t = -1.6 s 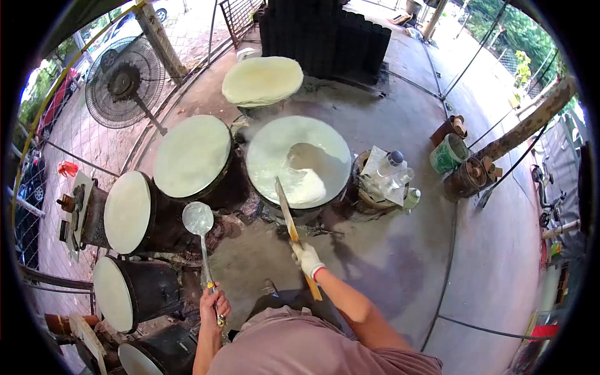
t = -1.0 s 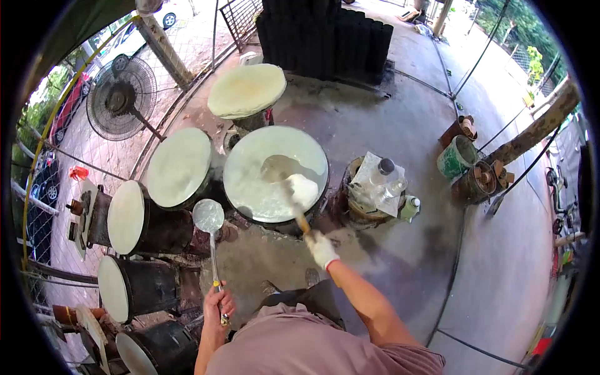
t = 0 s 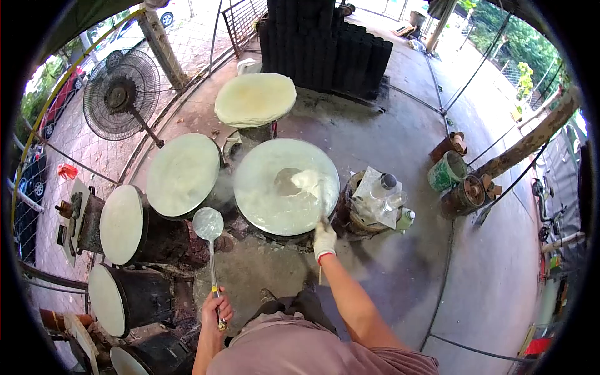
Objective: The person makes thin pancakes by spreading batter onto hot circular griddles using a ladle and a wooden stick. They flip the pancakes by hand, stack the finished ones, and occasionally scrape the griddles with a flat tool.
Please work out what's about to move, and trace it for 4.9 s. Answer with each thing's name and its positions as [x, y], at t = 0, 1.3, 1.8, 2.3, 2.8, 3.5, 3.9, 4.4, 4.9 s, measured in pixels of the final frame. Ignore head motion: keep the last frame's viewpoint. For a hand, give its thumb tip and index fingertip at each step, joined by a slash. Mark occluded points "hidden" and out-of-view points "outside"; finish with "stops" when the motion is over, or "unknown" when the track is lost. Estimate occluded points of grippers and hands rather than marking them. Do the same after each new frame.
metal ladle with yellow handle: [212, 253] [248, 252] [270, 219] [262, 234] [220, 291] [134, 329] [124, 341] [120, 336] [123, 353]
long flat wooden spreader stick: [322, 220] [322, 202] [296, 245] [296, 240] [293, 264] [145, 328] [136, 359] [133, 345] [134, 359]
left hand: [221, 298]/[222, 290] [256, 285]/[254, 290] [284, 250]/[280, 252] [264, 266]/[266, 269] [233, 315]/[233, 323] [148, 338]/[154, 342] [134, 344]/[140, 346] [127, 336]/[131, 334] [130, 355]/[132, 353]
right hand: [317, 225]/[316, 222] [319, 209]/[318, 204] [304, 256]/[301, 256] [313, 247]/[312, 240] [314, 283]/[309, 274] [156, 323]/[149, 315] [136, 347]/[125, 339] [118, 305]/[119, 306] [115, 293]/[117, 295]

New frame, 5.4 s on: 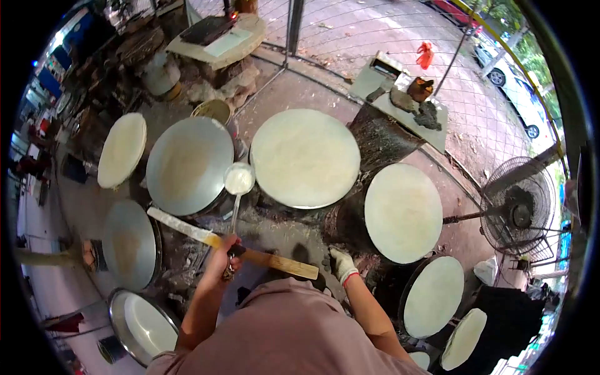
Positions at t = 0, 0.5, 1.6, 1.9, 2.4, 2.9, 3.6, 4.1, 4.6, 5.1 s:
metal ladle with yellow handle: [236, 206] [221, 274] [207, 279] [208, 273] [214, 282] [216, 277] [237, 240] [253, 244] [242, 263] [239, 265]
long flat wooden spreader stick: [230, 247] [230, 306] [219, 310] [217, 303] [223, 307] [224, 305] [232, 282] [245, 293] stops
left hand: [232, 236]/[236, 243] [231, 296]/[236, 300] [215, 303]/[221, 305] [215, 296]/[220, 297] [222, 300]/[227, 301] [224, 298]/[228, 299] [229, 267]/[234, 270] [238, 274]/[245, 277] [239, 288]/[244, 290] [239, 287]/[244, 289]
right hand: [331, 249]/[327, 248] [330, 258]/[326, 260] [299, 241]/[298, 244] [299, 222]/[295, 224] [300, 213]/[298, 210] [305, 212]/[300, 211] [358, 296]/[355, 296] [345, 302]/[342, 304] [351, 257]/[352, 253] [351, 248]/[353, 248]

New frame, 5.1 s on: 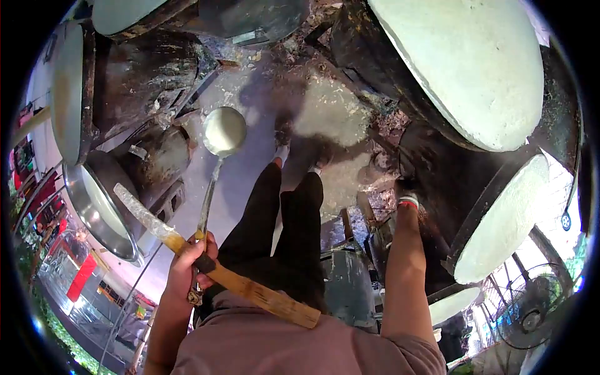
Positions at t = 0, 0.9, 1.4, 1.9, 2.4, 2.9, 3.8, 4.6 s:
metal ladle with yellow handle: [215, 176] [204, 209] hidden hidden hidden hidden [524, 356] hidden
long flat wooden spreader stick: [206, 265] [207, 310] outside outside hidden hidden outside outside
thin round pancake: [464, 66] [464, 66] [464, 66] [464, 66] [516, 38] hidden [517, 268] [527, 309]
left hand: [199, 242]/[211, 240] [197, 290]/[209, 288] outside outside unknown
right hand: [403, 179]/[405, 179] [402, 199]/[400, 196] [472, 244]/[475, 225] [562, 166]/[558, 155] [550, 138]/[544, 141] unknown

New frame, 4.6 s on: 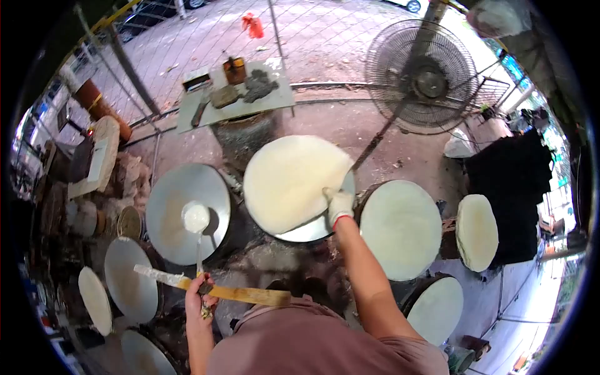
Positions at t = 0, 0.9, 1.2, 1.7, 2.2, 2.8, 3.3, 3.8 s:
metal ladle with yellow handle: [199, 247] [230, 249] [310, 245] [355, 249] [378, 251] [284, 314] outside outside
long flat wooden spreader stick: [210, 290] [237, 292] [309, 289] [349, 291] [371, 298] [303, 342] outside outside
thin round pancake: [295, 184] [430, 210] [516, 229] [496, 248] [503, 238] [486, 338] stops
left hand: [199, 276]/[206, 276] [231, 279]/[236, 280] [302, 275]/[308, 277] [346, 277]/[350, 279] [368, 283]/[372, 284] [308, 331]/[310, 330] outside outside
right hand: [325, 191]/[329, 188] [468, 203]/[469, 197] [544, 212]/[543, 210] [476, 282]/[477, 279] [477, 245]/[478, 244] [346, 337]/[320, 317] outside outside

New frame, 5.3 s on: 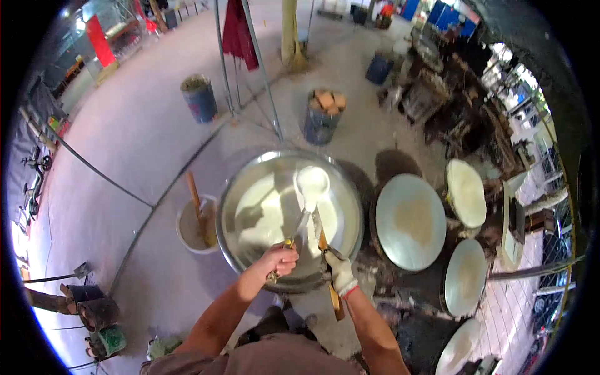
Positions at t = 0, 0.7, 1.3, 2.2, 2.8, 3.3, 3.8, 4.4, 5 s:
metal ladle with yellow handle: [304, 217] [283, 248] [375, 229] outside outside outside outside outside outside
long flat wooden spreader stick: [325, 251] [332, 267] [404, 269] outside outside outside outside outside outside
left hand: [295, 252]/[288, 254] [277, 271]/[270, 274] [340, 304]/[337, 298] outside outside outside outside outside outside
right hand: [327, 255]/[324, 254] [334, 273]/[331, 273] [399, 295]/[397, 281] outside outside outside outside outside outside

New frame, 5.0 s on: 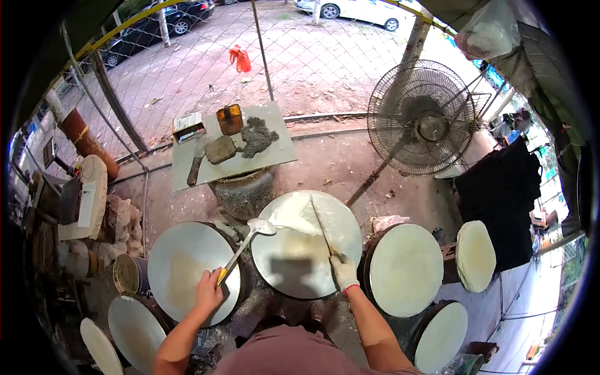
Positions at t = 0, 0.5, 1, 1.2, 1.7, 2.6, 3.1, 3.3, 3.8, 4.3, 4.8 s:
metal ladle with yellow handle: [244, 245] [231, 236] [230, 270] [235, 272] [279, 307] [253, 298] [176, 337] [169, 348] [216, 359] [294, 360] [288, 350]
long flat wooden spreader stick: [333, 251] [312, 253] [328, 248] [316, 248] [322, 267] [314, 315] [269, 309] [294, 311] [318, 315] [359, 293] [362, 269]
left hand: [220, 286]/[221, 270] [245, 286]/[243, 284] [253, 309]/[248, 307] [260, 317]/[254, 316] [286, 357]/[279, 352] [254, 350]/[245, 339] outside/[199, 372] outside outside outside outside
right hand: [333, 257]/[335, 252] [321, 258]/[318, 256] [340, 253]/[336, 253] [326, 247]/[321, 250] [336, 264]/[329, 264] [318, 329]/[315, 324] [267, 318]/[268, 315] [287, 316]/[283, 317] [318, 326]/[315, 325] [361, 302]/[361, 300] [363, 277]/[363, 274]

